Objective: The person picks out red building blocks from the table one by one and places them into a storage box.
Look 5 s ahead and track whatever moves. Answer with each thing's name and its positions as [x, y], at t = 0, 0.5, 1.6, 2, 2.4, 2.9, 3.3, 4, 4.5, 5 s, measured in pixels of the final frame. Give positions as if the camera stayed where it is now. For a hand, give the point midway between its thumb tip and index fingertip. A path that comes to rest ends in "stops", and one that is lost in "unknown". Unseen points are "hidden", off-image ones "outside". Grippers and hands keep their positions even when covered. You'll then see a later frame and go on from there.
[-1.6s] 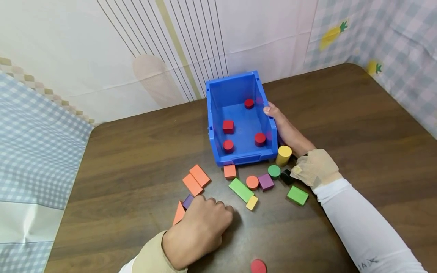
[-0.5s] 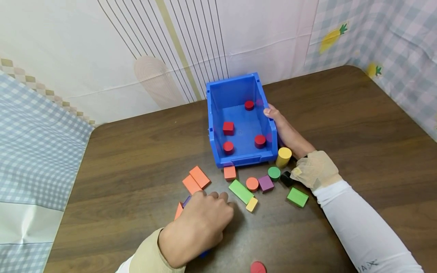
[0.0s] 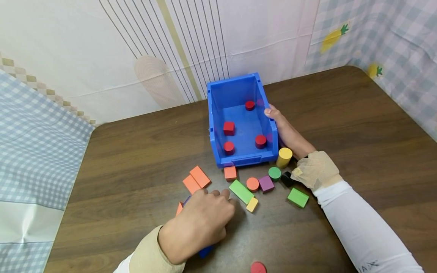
red square block: hidden hidden [234, 201] [233, 196] [230, 191] hidden hidden hidden [237, 163] [237, 159]
left hand: [223, 217] [223, 212] [227, 196] [228, 193] [226, 183] [228, 178] [234, 170] [235, 158] stops

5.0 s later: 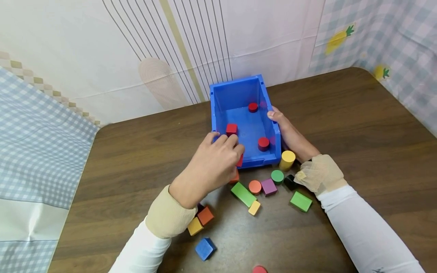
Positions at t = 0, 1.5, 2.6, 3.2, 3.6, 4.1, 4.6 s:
red square block: [240, 161] [241, 147] [245, 139] [249, 135] [248, 136] [254, 135] [255, 135]
left hand: [239, 158] [242, 148] [246, 140] [250, 136] [249, 137] [254, 140] [255, 138]

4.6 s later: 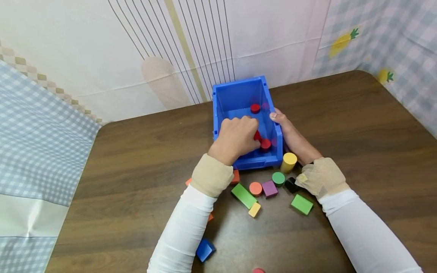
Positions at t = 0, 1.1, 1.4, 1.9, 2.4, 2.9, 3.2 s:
red square block: [257, 136] [259, 132] [259, 132] [259, 131] [259, 129] [260, 126] [260, 124]
left hand: [257, 140] [258, 135] [258, 135] [257, 132] [258, 131] [258, 128] [259, 126]

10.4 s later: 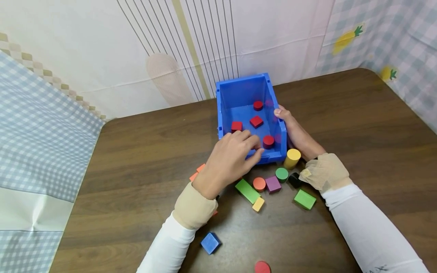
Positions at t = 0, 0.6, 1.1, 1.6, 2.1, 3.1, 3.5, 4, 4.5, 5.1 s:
left hand: [261, 150] [256, 161] [253, 163] [254, 167] [256, 178] [263, 192] [269, 206] [273, 219] [272, 233] [273, 250]

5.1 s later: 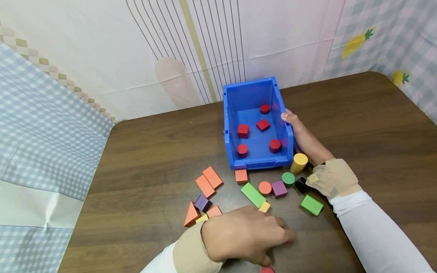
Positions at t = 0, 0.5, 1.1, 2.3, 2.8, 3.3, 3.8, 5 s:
left hand: [279, 255] [280, 261] [285, 270] outside outside outside outside outside

